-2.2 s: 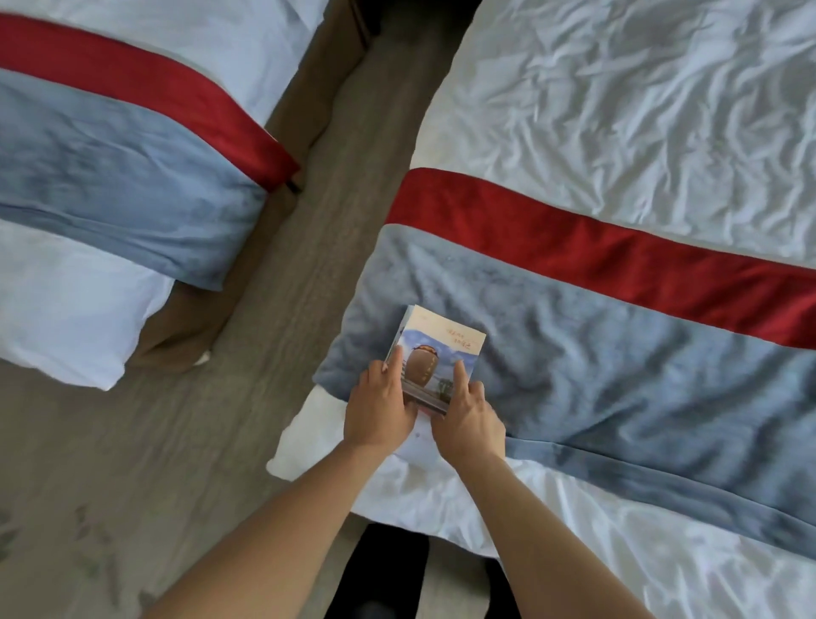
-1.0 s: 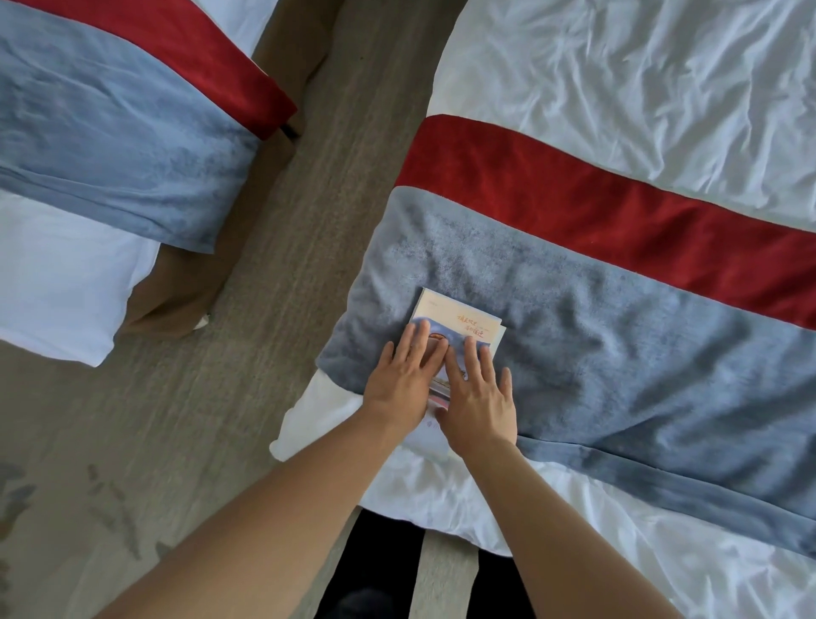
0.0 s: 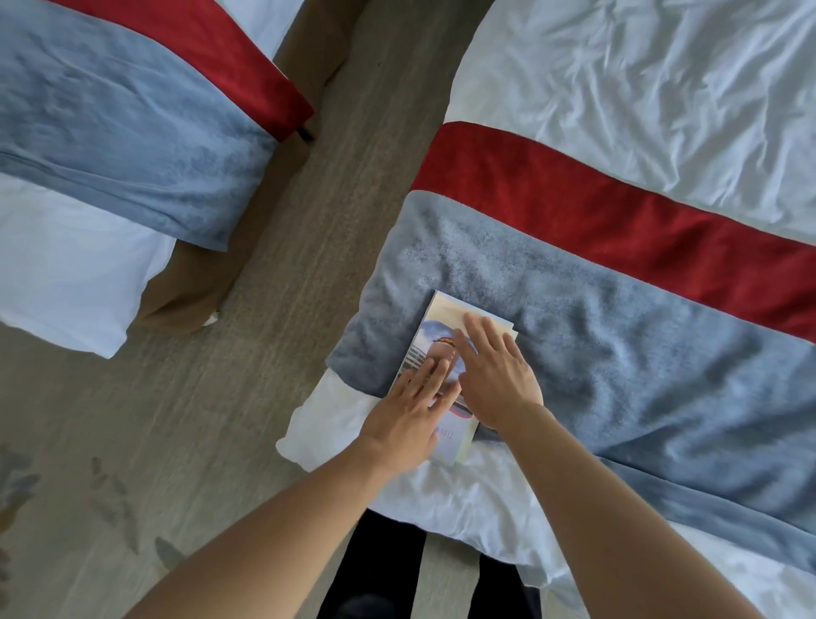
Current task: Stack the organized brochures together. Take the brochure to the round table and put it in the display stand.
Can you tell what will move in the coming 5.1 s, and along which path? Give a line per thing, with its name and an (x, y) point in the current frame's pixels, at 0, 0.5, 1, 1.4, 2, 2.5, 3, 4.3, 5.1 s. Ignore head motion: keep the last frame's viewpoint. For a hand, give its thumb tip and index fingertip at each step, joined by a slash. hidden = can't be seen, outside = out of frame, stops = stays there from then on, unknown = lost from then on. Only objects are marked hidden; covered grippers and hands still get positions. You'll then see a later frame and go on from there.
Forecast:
stack of cream and blue brochures with a jar picture: (453, 378) (449, 379) (451, 378) (452, 381) (453, 382) (451, 382) (453, 385) (511, 304) (581, 260)
left hand: (437, 422)/(453, 372) (428, 464)/(432, 371) (422, 456)/(422, 370) (416, 446)/(429, 370) (437, 405)/(447, 349) (439, 388)/(440, 339) (422, 356)/(417, 346) (461, 279)/(442, 220) (519, 225)/(545, 96)
right hand: (467, 367)/(462, 321) (432, 403)/(443, 351) (443, 337)/(465, 304) (442, 339)/(465, 307) (448, 398)/(473, 346) (475, 391)/(512, 358) (488, 393)/(498, 370) (569, 315)/(587, 257) (634, 288)/(752, 104)

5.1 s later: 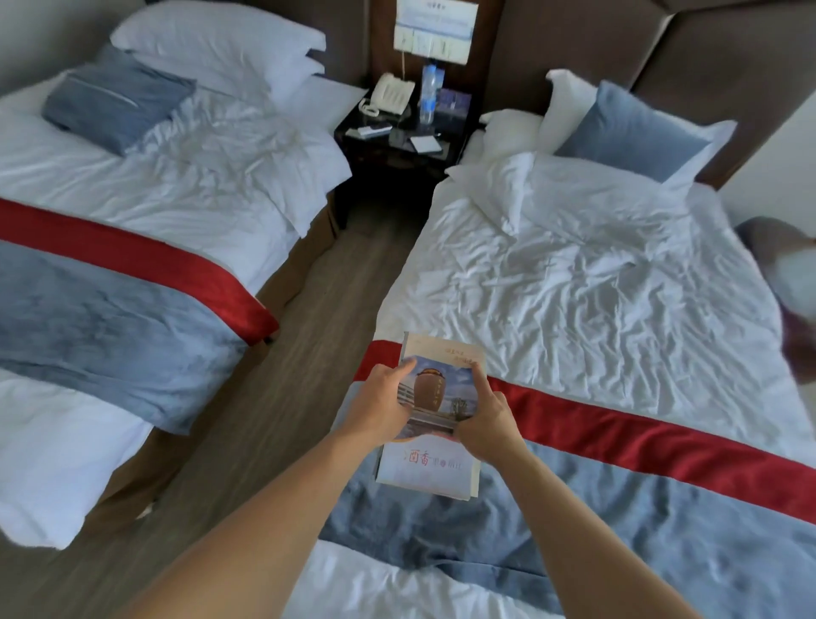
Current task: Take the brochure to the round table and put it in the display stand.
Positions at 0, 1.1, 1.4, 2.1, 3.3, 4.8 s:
stack of cream and blue brochures with a jar picture: (435, 415) outside hidden hidden hidden outside
left hand: (408, 402)/(412, 354) outside outside unknown
right hand: (456, 425)/(477, 358) outside unknown

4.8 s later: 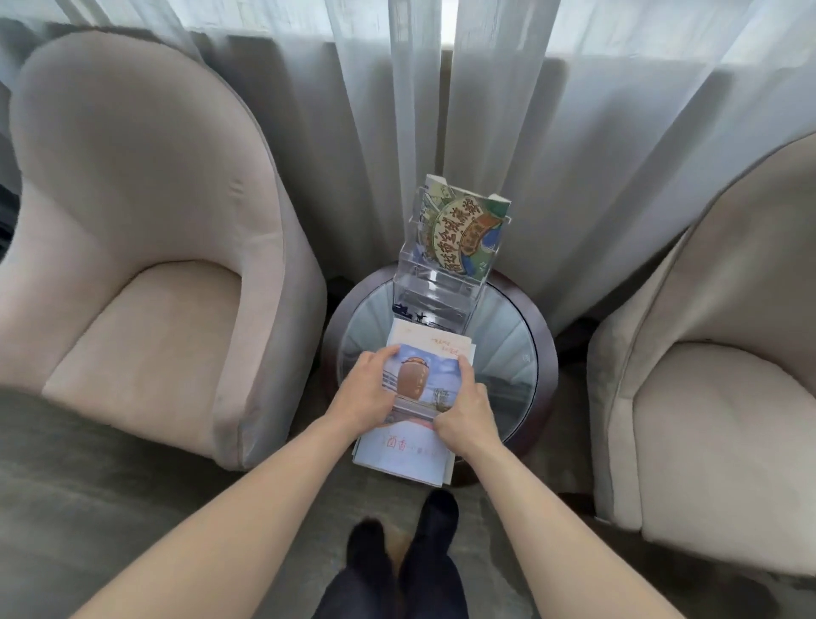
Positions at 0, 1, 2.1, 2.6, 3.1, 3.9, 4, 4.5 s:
stack of cream and blue brochures with a jar picture: (417, 402) (415, 382) (412, 382) (422, 383) (421, 342) (422, 323) (424, 315) (437, 272)
left hand: (389, 391)/(396, 345) (415, 393)/(414, 357) (389, 373)/(387, 365) (401, 367)/(389, 356) (391, 326)/(393, 317) (398, 310)/(397, 304) (400, 299)/(397, 293) (413, 247)/(408, 237)
right hand: (433, 416)/(462, 354) (411, 396)/(425, 359) (433, 381)/(456, 369) (442, 383)/(458, 370) (442, 344)/(457, 326) (451, 322)/(455, 309) (453, 316)/(460, 302) (469, 272)/(481, 258)

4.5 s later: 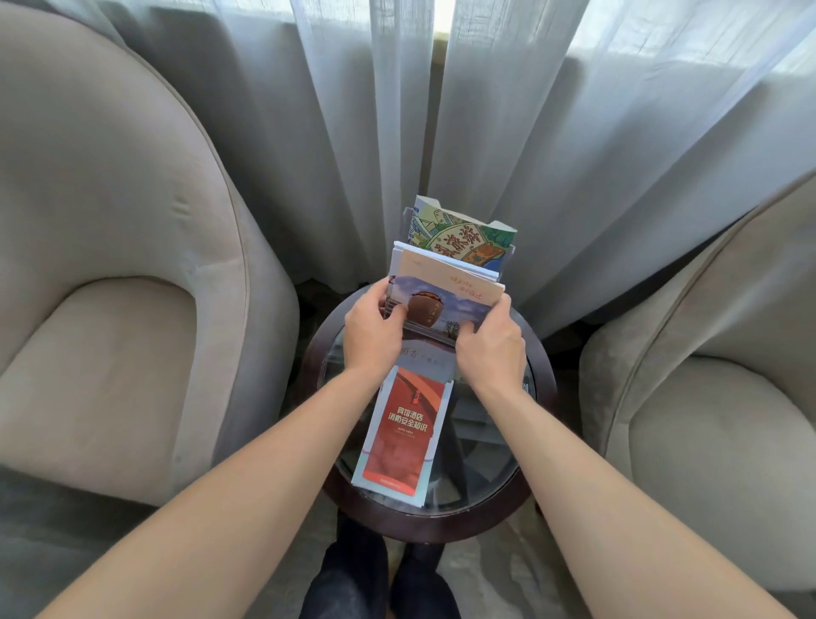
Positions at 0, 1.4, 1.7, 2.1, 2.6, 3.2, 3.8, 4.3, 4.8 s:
stack of cream and blue brochures with a jar picture: (433, 319) (453, 239) (451, 244) (450, 263) (446, 276) (451, 275) stops
left hand: (405, 292)/(399, 278) (423, 212)/(420, 203) (424, 217)/(421, 210) (419, 247)/(418, 236) (415, 256)/(406, 238) (428, 273)/(406, 238) (432, 287)/(406, 254) (437, 282)/(416, 244) (436, 283)/(417, 253)
right hand: (470, 319)/(484, 303) (492, 236)/(502, 214) (490, 239)/(498, 219) (482, 267)/(495, 253) (477, 272)/(492, 261) (483, 280)/(509, 255) (473, 286)/(499, 256) (468, 289)/(497, 263) (463, 294)/(489, 271)

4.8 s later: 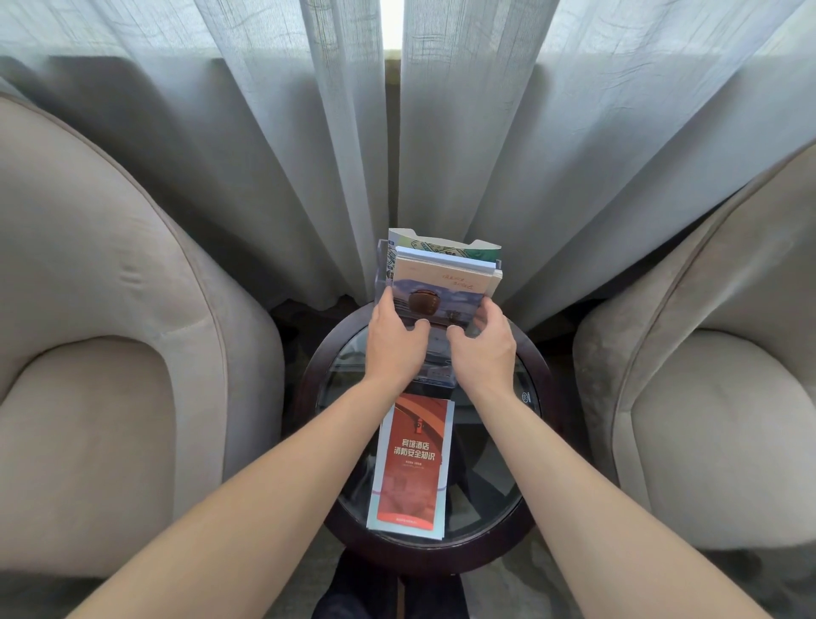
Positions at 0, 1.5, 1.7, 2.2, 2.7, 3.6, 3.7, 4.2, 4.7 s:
stack of cream and blue brochures with a jar picture: (440, 309) (442, 278) stops
red brochures with pale blue edges: (412, 461) (413, 461) (412, 460) (414, 447) (415, 408) (428, 365) (431, 347) (436, 313) (425, 332)
left hand: (423, 316)/(399, 284) (400, 423)/(380, 410) (397, 421)/(390, 409) (390, 415)/(399, 401) (387, 378)/(391, 371) (402, 346)/(402, 343) (402, 330)/(402, 327) (406, 297)/(407, 294) (400, 320)/(402, 318)
right hand: (453, 323)/(477, 294) (433, 440)/(438, 433) (432, 439)/(440, 430) (431, 432)/(442, 421) (442, 403)/(447, 403) (456, 362)/(461, 360) (458, 347)/(464, 343) (465, 314)/(470, 313) (453, 336)/(459, 333)

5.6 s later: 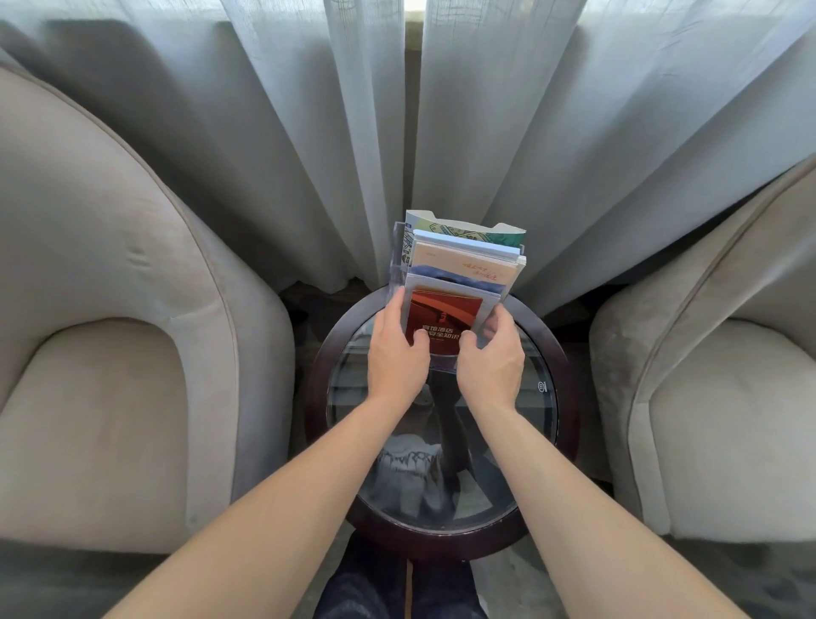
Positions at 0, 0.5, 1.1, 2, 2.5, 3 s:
left hand: (419, 326)/(401, 284) (420, 321)/(398, 285) (433, 339)/(423, 298) (424, 333)/(405, 292) (426, 338)/(408, 296) (423, 351)/(419, 309)
right hand: (471, 329)/(493, 301) (469, 331)/(493, 300) (463, 342)/(480, 310) (465, 342)/(488, 308) (461, 342)/(487, 307) (448, 355)/(471, 320)

